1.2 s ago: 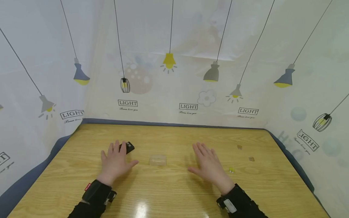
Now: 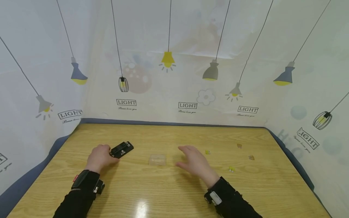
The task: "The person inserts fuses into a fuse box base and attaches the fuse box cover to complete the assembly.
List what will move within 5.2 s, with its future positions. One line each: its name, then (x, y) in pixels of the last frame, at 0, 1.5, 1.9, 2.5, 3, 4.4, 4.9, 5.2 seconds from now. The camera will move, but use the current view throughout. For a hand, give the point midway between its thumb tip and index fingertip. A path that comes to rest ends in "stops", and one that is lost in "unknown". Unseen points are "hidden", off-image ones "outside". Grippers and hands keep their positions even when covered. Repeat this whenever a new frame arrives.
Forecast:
black fuse box base: (122, 150) (136, 147) (150, 153) (163, 159) (173, 161) (184, 170) stops
left hand: (118, 155) (131, 151) (144, 155) (156, 161) (166, 162) (176, 169) stops
right hand: (178, 153) (166, 148) (166, 149) (172, 155) (181, 159) (192, 169) stops

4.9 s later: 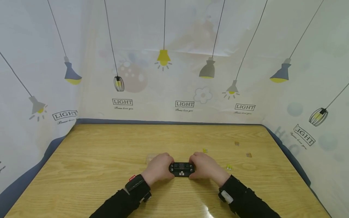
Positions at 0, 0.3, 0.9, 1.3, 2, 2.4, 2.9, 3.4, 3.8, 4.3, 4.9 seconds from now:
small yellow blade fuse: (229, 168) (229, 168) (229, 168) (229, 168) (229, 168) (229, 168) (228, 168) (228, 168) (228, 167) (216, 163) (197, 160)
right hand: (190, 168) (190, 168) (193, 162) (209, 157) (222, 158) (225, 160) (226, 162) (226, 162) (226, 162) (215, 158) (197, 156)

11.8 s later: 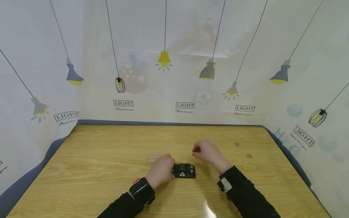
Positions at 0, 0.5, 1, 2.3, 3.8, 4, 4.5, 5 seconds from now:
small yellow blade fuse: hidden hidden (205, 151) (204, 152) (201, 151) (199, 153) (193, 156) (187, 158)
right hand: (192, 152) (202, 148) (205, 149) (207, 150) (201, 149) (199, 150) (193, 152) (187, 155)

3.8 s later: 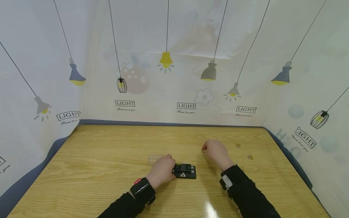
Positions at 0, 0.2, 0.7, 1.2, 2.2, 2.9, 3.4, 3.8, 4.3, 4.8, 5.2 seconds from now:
small yellow blade fuse: (202, 152) (200, 153) (194, 156) (188, 159) (179, 165) (177, 167) (177, 168) hidden hidden hidden hidden
right hand: (202, 149) (200, 150) (194, 153) (188, 155) (180, 162) stops

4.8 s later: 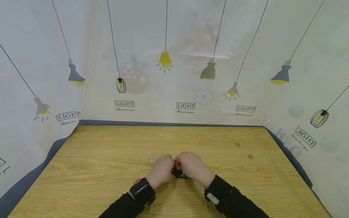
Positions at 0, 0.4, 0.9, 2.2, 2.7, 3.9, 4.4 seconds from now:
right hand: (178, 163) (178, 163) (179, 163) (179, 162) (178, 164) (207, 153) (225, 150)

